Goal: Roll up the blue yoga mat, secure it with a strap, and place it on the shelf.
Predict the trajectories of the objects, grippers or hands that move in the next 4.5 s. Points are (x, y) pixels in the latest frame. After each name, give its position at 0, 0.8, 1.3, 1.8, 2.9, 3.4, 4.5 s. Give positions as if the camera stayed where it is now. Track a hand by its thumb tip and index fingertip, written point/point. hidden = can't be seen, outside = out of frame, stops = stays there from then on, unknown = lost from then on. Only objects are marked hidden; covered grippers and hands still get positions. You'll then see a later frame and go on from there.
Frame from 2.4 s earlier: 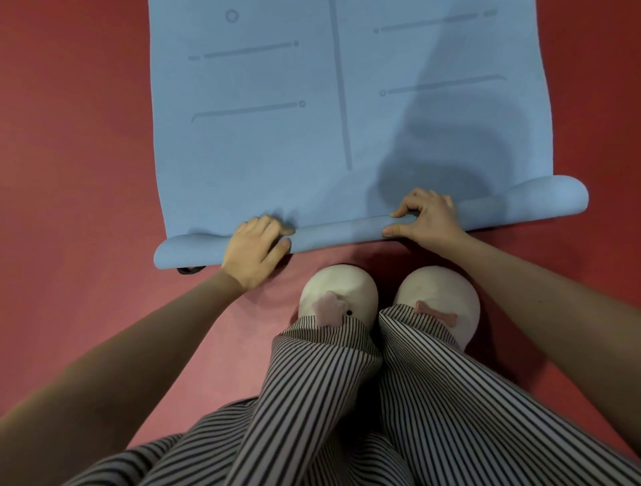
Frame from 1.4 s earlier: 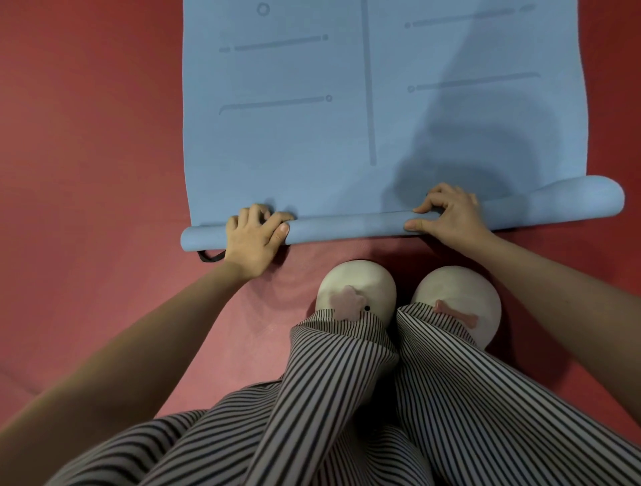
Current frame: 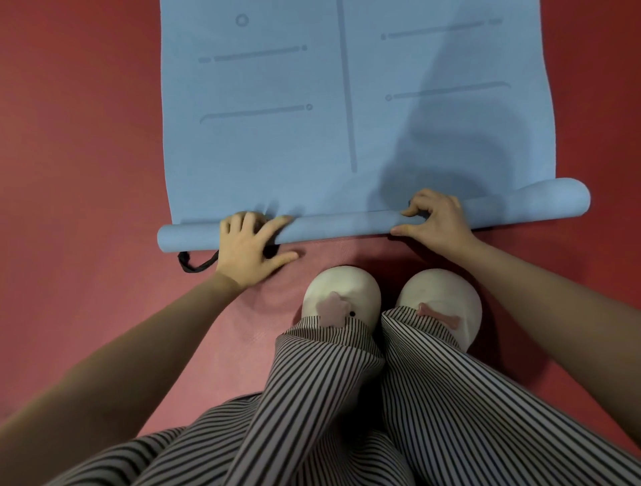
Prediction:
blue yoga mat: (359, 124) (360, 109) (357, 110) (354, 120) (356, 116) (356, 123) (354, 124)
left hand: (296, 243)/(282, 217) (301, 215)/(298, 204) (307, 203)/(291, 199) (301, 221)/(292, 214) (324, 219)/(315, 197) (327, 222)/(323, 204) (343, 240)/(336, 225)
right hand: (389, 231)/(406, 219) (389, 193)/(405, 192) (382, 219)/(412, 192) (376, 225)/(399, 202) (380, 220)/(390, 194) (382, 228)/(390, 211) (369, 244)/(389, 221)

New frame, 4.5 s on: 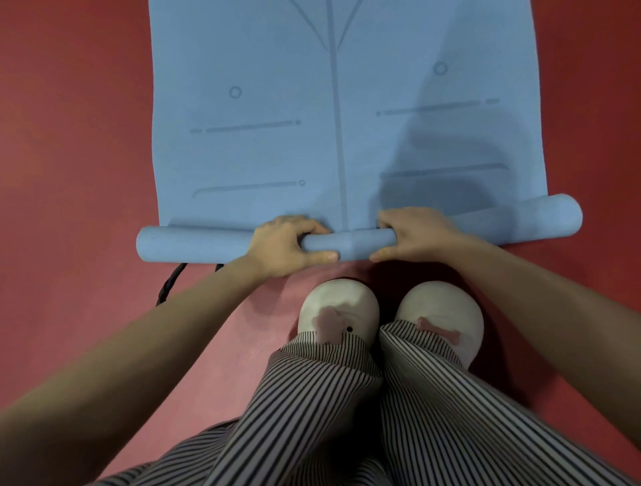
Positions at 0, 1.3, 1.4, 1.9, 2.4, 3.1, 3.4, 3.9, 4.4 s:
left hand: (339, 253)/(332, 236) (346, 229)/(341, 197) (343, 225)/(341, 196) (348, 250)/(335, 210) (345, 254)/(342, 211) (337, 247)/(341, 218) (338, 251)/(335, 207) (341, 245)/(330, 206) (341, 232)/(327, 200)
right hand: (367, 255)/(386, 232) (356, 242)/(370, 199) (355, 240)/(371, 196) (356, 247)/(373, 217) (372, 254)/(377, 215) (363, 238)/(367, 204) (364, 249)/(368, 218) (360, 241)/(376, 204) (359, 230)/(376, 193)

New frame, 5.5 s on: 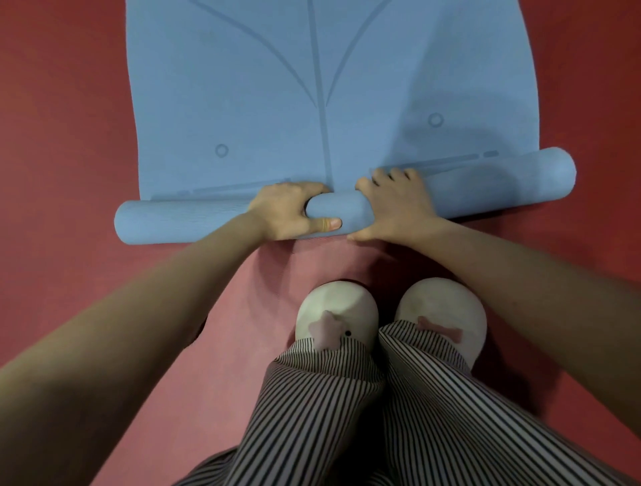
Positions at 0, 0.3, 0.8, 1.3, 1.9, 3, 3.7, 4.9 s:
blue yoga mat: (338, 122) (336, 120) (343, 143) (349, 140) (347, 126) (350, 120) (349, 130) (351, 141)
left hand: (342, 219)/(334, 195) (345, 231)/(327, 186) (356, 257)/(352, 223) (355, 241)/(342, 209) (348, 217)/(329, 198) (354, 242)/(348, 191) (355, 249)/(348, 198) (356, 251)/(349, 220)
right hand: (346, 235)/(358, 186) (343, 229)/(360, 186) (358, 268)/(366, 215) (351, 259)/(364, 213) (347, 231)/(366, 193) (355, 217)/(375, 194) (360, 250)/(370, 203) (361, 263)/(369, 216)

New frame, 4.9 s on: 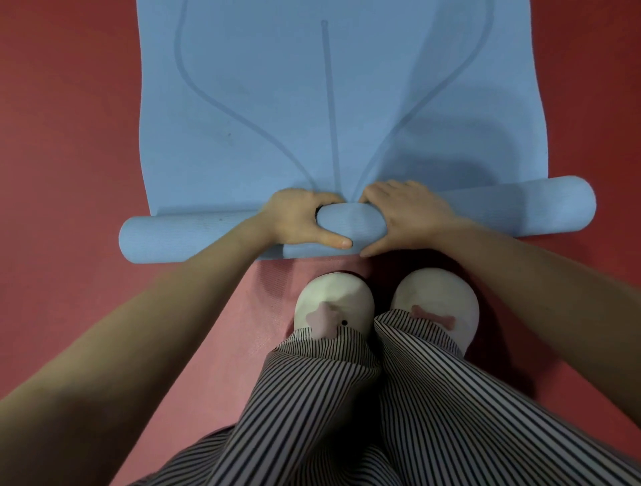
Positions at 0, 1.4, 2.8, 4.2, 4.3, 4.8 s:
blue yoga mat: (346, 134) (342, 113) (346, 124) (353, 129) (352, 128) (355, 122)
left hand: (352, 243)/(345, 212) (352, 226)/(326, 178) (349, 234)/(335, 178) (347, 195)/(346, 178) (345, 189)/(343, 174) (349, 225)/(346, 165)
right hand: (357, 255)/(364, 208) (358, 221)/(364, 170) (351, 214)/(354, 176) (347, 217)/(354, 170) (346, 221)/(357, 175) (349, 216)/(352, 155)

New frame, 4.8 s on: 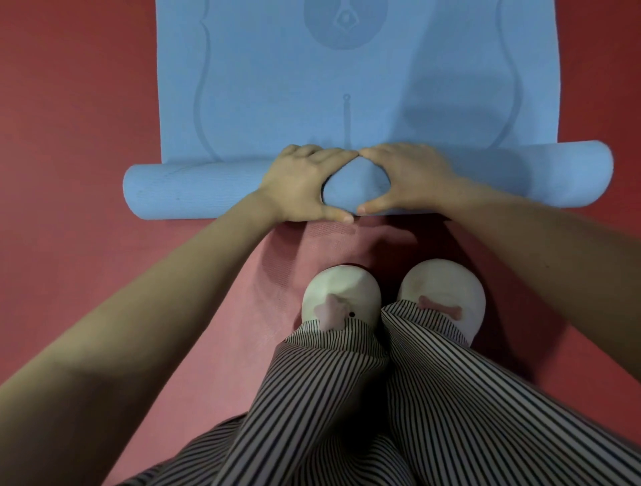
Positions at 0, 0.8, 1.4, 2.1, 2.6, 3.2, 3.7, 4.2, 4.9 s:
blue yoga mat: (361, 114) (361, 128) (358, 120) (359, 113) (362, 134) (360, 126) (361, 114) (360, 110) (368, 122)
left hand: (356, 218)/(352, 157) (352, 229)/(362, 193) (352, 188)/(348, 165) (359, 209)/(352, 149) (354, 235)/(360, 194) (357, 195)/(348, 163) (356, 223)/(345, 151) (358, 202)/(352, 145) (362, 226)/(361, 169)
right hand: (355, 209)/(357, 148) (357, 231)/(372, 189) (357, 223)/(368, 161) (365, 199)/(382, 144) (364, 221)/(377, 197) (365, 218)/(379, 161) (365, 207)/(379, 146) (369, 203)/(387, 142) (374, 222)/(379, 197)

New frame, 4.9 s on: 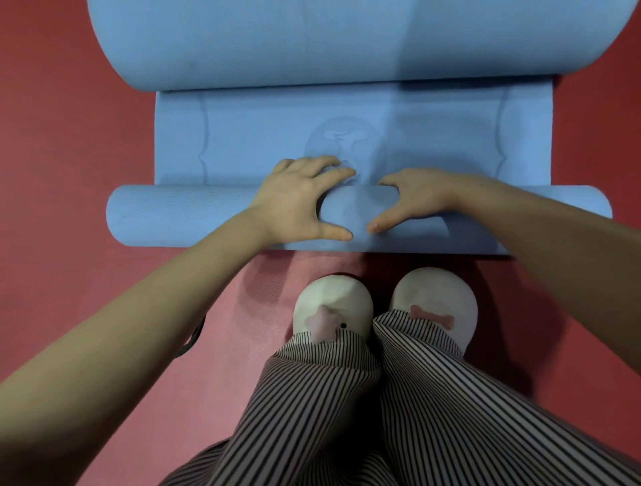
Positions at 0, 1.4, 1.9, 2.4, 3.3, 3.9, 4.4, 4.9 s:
blue yoga mat: (356, 130) (357, 100) (361, 139) (362, 142) (368, 144) (365, 142) (366, 167) (362, 144)
left hand: (352, 236)/(350, 177) (353, 196)/(346, 141) (354, 234)/(352, 199) (356, 247)/(349, 176) (363, 220)/(352, 167) (349, 238)/(359, 186) (354, 247)/(362, 210) (343, 253)/(346, 162)
right hand: (365, 231)/(369, 205) (357, 201)/(372, 132) (363, 239)/(366, 197) (363, 218)/(366, 179) (371, 229)/(365, 170) (368, 194)/(378, 178) (350, 251)/(359, 189) (344, 219)/(353, 160)

